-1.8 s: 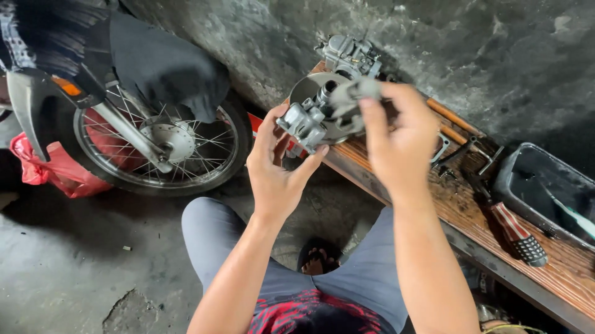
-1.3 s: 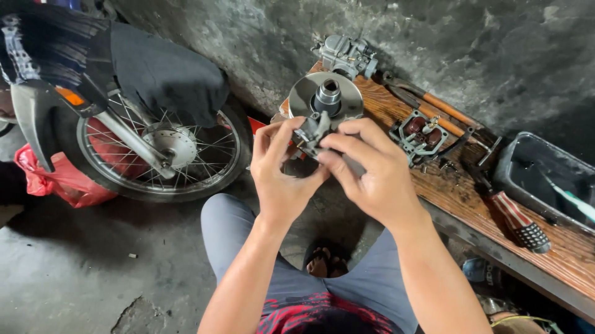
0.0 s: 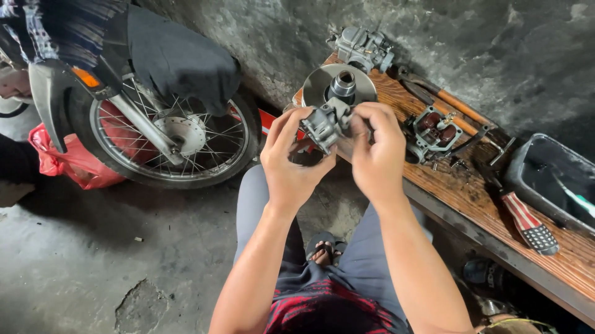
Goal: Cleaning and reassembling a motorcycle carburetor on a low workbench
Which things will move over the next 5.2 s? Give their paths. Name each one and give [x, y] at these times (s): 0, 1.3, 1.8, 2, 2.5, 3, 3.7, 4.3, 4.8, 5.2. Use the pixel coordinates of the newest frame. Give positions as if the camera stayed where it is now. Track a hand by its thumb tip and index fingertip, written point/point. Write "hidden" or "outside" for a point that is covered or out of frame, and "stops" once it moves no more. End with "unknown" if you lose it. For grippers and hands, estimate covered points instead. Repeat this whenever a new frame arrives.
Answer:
silver carburetor float bowl: [321, 128] [324, 122] [317, 114] [329, 121] [324, 117] [323, 122] [325, 118] [321, 109] [319, 111] [325, 116]
small grey cleaning rag: [346, 121] [342, 121] [344, 119] [354, 121] [347, 131] [349, 137] [355, 115] [363, 113] [356, 121] [364, 116]
left hand: [332, 147]/[309, 109] [344, 147]/[320, 105] [340, 141]/[312, 99] [355, 148]/[326, 107] [332, 140]/[315, 94] [329, 147]/[328, 94] [338, 141]/[312, 97] [312, 111]/[305, 98] [293, 103]/[301, 95] [313, 116]/[313, 103]
right hand: [358, 115]/[351, 116] [345, 106]/[350, 106] [358, 104]/[358, 99] [354, 102]/[359, 95] [352, 119]/[333, 116] [345, 124]/[339, 125] [364, 103]/[352, 101] [341, 129]/[330, 123] [365, 111]/[356, 105] [362, 98]/[362, 93]

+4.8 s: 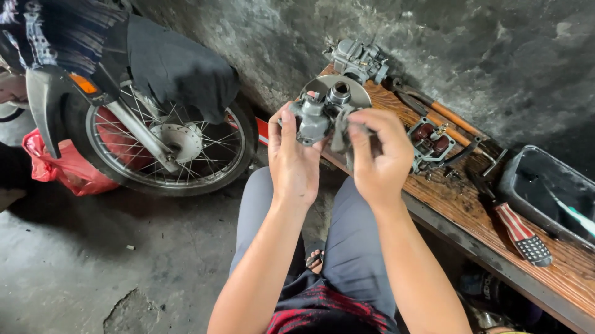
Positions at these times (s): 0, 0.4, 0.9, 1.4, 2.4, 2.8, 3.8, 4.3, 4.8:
silver carburetor float bowl: [311, 121] [317, 126] [313, 121] [312, 121] [314, 119] [315, 119] [328, 148] [316, 125] [316, 117]
small grey cleaning rag: [348, 132] [356, 126] [351, 134] [367, 124] [346, 133] [348, 125] [349, 125] [349, 136] [346, 143]
left hand: [286, 113]/[294, 105] [305, 126]/[305, 113] [295, 115]/[304, 99] [295, 110]/[303, 103] [312, 117]/[315, 113] [316, 120]/[318, 114] [325, 126]/[336, 136] [285, 106]/[310, 96] [295, 106]/[310, 100]
right hand: [357, 121]/[348, 116] [354, 109]/[354, 104] [341, 125]/[341, 108] [372, 110]/[379, 101] [344, 121]/[340, 111] [357, 115]/[352, 98] [336, 117]/[336, 104] [350, 128]/[343, 121] [343, 127]/[341, 120]

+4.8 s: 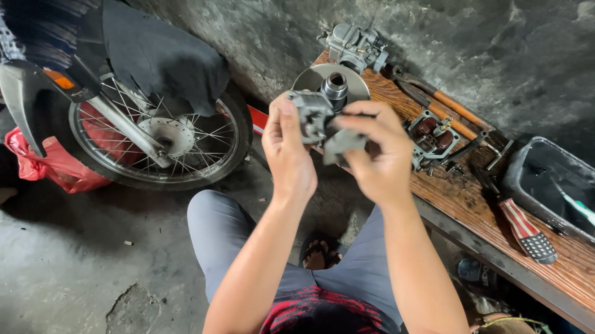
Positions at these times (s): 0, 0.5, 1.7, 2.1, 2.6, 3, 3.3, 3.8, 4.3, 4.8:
silver carburetor float bowl: [310, 116] [305, 108] [383, 113] [361, 132] [358, 140] [350, 143] [353, 147] [354, 144] [350, 147] [347, 148]
small grey cleaning rag: [343, 145] [343, 143] [340, 122] [299, 150] [333, 156] [320, 146] [337, 150] [319, 121] [335, 138] [331, 139]
left hand: [287, 104]/[303, 97] [274, 96]/[298, 89] [330, 155]/[323, 118] [272, 142]/[284, 126] [344, 151]/[340, 133] [329, 140]/[330, 115] [346, 157]/[343, 138] [325, 136]/[320, 118] [342, 155]/[335, 144] [335, 150]/[331, 143]
right hand: [339, 128]/[337, 120] [343, 130]/[337, 125] [423, 111]/[355, 104] [394, 118]/[336, 118] [381, 122]/[352, 112] [378, 135]/[357, 110] [371, 140]/[361, 109] [377, 140]/[364, 106] [366, 137]/[357, 109] [366, 131]/[355, 108]

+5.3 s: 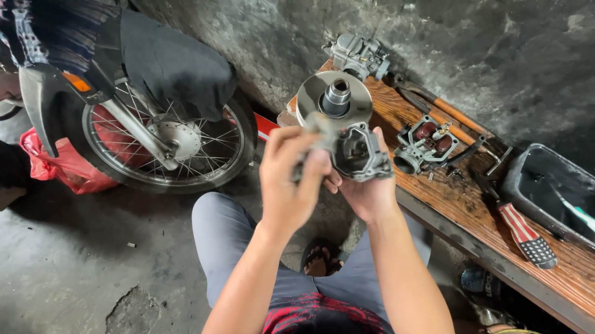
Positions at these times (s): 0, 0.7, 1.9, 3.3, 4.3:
silver carburetor float bowl: [360, 153] [366, 142] [368, 142] [496, 126] [491, 133]
small grey cleaning rag: [317, 139] [350, 166] [347, 162] [315, 93] [315, 93]
left hand: [319, 149]/[315, 133] [361, 177]/[356, 166] [351, 172]/[352, 165] [380, 99]/[382, 78] [463, 175]/[453, 98]
right hand: [377, 130]/[333, 138] [388, 142]/[367, 141] [378, 149]/[367, 132] [470, 147]/[521, 106] [484, 152]/[546, 112]

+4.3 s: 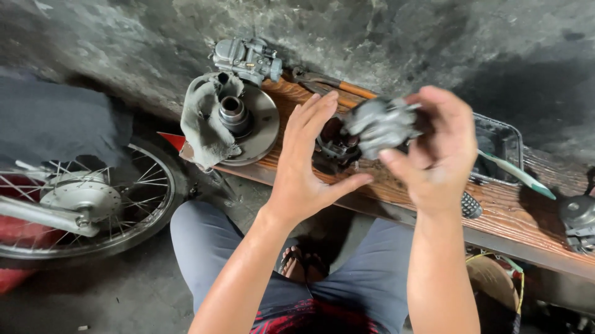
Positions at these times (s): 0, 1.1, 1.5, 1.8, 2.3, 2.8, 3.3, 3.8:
silver carburetor float bowl: [384, 127] [367, 131] [349, 131] stops
left hand: [372, 177]/[335, 104] [336, 119]/[356, 132] [346, 166]/[313, 105] [353, 171]/[306, 111] [350, 171]/[298, 111] stops
right hand: [384, 150]/[426, 94] [372, 157]/[389, 109] [356, 149]/[369, 109] [355, 148]/[367, 110] [356, 146]/[374, 107] [354, 147]/[374, 110] [351, 152]/[375, 113] [351, 153]/[372, 113]

